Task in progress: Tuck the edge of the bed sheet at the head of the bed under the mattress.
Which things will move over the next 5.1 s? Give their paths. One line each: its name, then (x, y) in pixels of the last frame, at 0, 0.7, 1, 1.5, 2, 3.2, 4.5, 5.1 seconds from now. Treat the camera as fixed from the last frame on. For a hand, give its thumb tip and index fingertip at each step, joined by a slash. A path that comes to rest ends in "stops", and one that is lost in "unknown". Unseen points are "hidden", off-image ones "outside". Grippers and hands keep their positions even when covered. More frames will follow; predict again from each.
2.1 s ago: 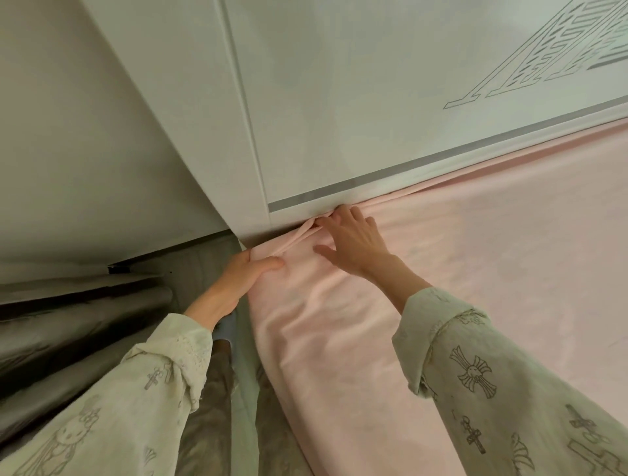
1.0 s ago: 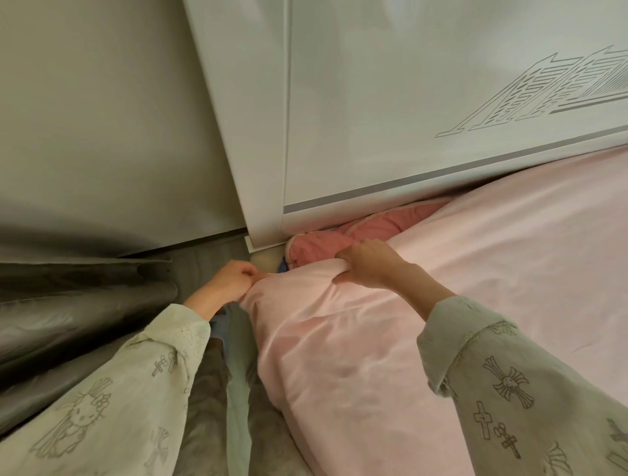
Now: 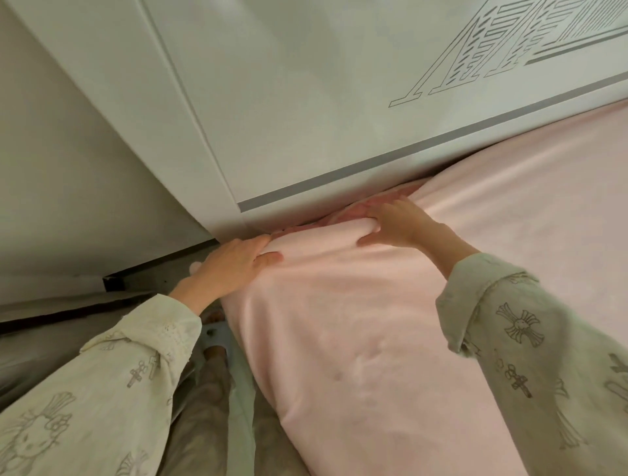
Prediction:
light pink bed sheet: (422, 294) (448, 282) (455, 277) (454, 268) (448, 278) (463, 279) (481, 273) (529, 294)
left hand: (283, 253)/(269, 256) (363, 236)/(356, 212) (367, 241)/(358, 225) (370, 243)/(364, 208) (371, 247)/(361, 228) (369, 229)/(364, 214) (398, 210)/(386, 207) (454, 223)/(457, 215)
right hand: (357, 246)/(342, 217) (377, 220)/(365, 207) (418, 202)/(434, 205) (410, 173)/(415, 178) (411, 185)/(403, 183) (420, 206)/(419, 207) (443, 209)/(445, 186) (501, 208)/(492, 187)

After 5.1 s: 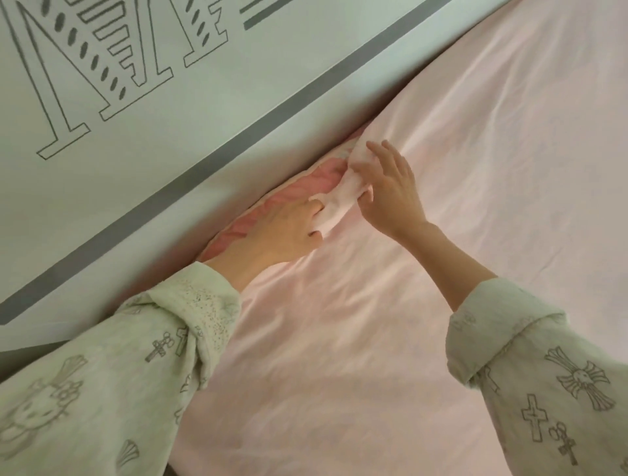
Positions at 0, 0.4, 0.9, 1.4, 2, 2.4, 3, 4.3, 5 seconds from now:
light pink bed sheet: (422, 285) (478, 232) (481, 225) (484, 228) (486, 216) (439, 228) (454, 205) (328, 330) (303, 358)
left hand: (317, 228)/(313, 219) (346, 204)/(330, 223) (401, 151)/(397, 159) (380, 151)/(396, 146) (347, 165)/(353, 158) (378, 199)/(376, 175) (317, 172)/(301, 184) (120, 335)/(111, 343) (79, 352)/(73, 356)
right hand: (370, 190)/(356, 167) (366, 179)/(371, 179) (372, 187)/(372, 183) (408, 141)/(392, 172) (407, 160)/(402, 161) (406, 155)/(402, 155) (365, 137)/(354, 135) (161, 370)/(180, 316) (156, 421)/(169, 380)

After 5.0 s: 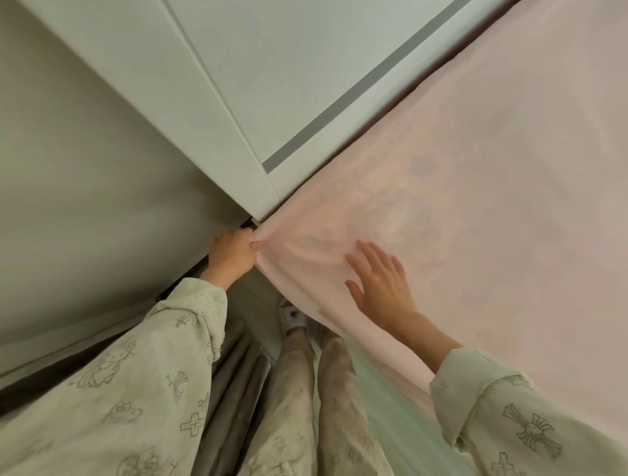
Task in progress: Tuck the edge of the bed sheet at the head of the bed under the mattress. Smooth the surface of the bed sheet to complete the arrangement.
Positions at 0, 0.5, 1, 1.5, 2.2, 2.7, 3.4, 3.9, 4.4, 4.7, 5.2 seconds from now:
light pink bed sheet: (481, 216) (485, 241) (453, 253) (443, 249) (552, 280) outside outside outside outside outside outside
left hand: (257, 238)/(248, 244) (251, 239)/(257, 242) (244, 249)/(235, 264) (227, 267)/(224, 268) (397, 294)/(418, 278) (487, 455)/(487, 444) outside outside outside outside outside
right hand: (346, 279)/(346, 252) (336, 322)/(333, 306) (337, 298)/(341, 275) (327, 296)/(332, 273) (455, 350)/(470, 320) outside outside outside outside outside outside

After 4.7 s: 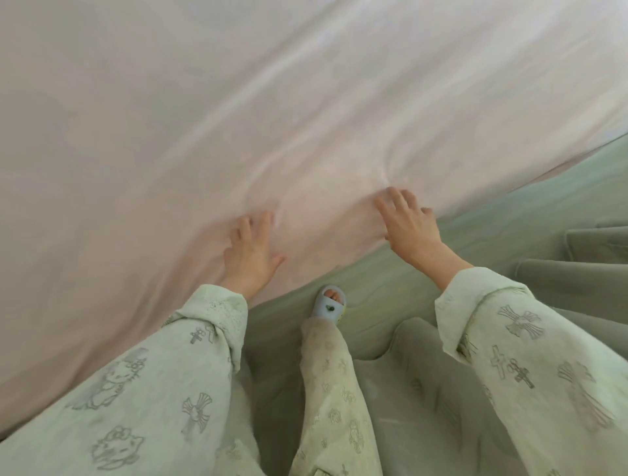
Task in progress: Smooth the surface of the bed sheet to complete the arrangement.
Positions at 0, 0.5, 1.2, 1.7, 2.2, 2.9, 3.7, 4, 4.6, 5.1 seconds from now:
light pink bed sheet: (216, 128) (241, 126) (299, 98) (414, 13) outside outside outside outside outside outside
left hand: (283, 256)/(268, 216) (262, 240)/(261, 239) (362, 228)/(367, 201) (489, 148)/(494, 127) (615, 126)/(604, 138) outside/(621, 35) outside outside/(605, 44) outside outside
right hand: (395, 234)/(384, 202) (397, 217)/(391, 215) (435, 195)/(427, 163) (581, 135)/(572, 110) outside outside outside outside outside outside

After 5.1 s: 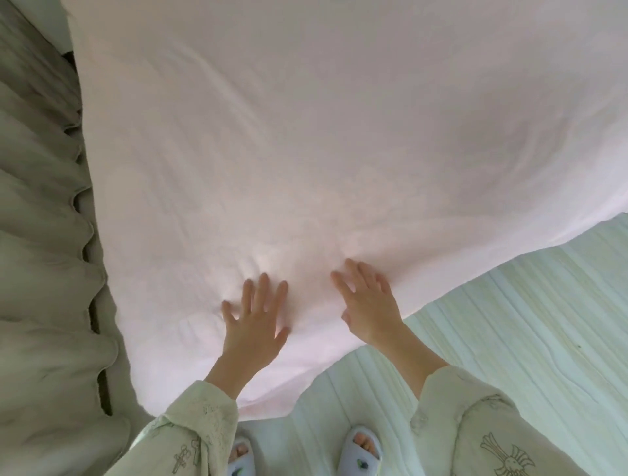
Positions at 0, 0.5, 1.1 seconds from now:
light pink bed sheet: (334, 137) (315, 150) (276, 173)
left hand: (285, 340)/(281, 288) (223, 366)/(205, 308) (152, 414)/(146, 399)
right hand: (348, 328)/(339, 284) (310, 322)/(307, 303) (268, 337)/(255, 299)

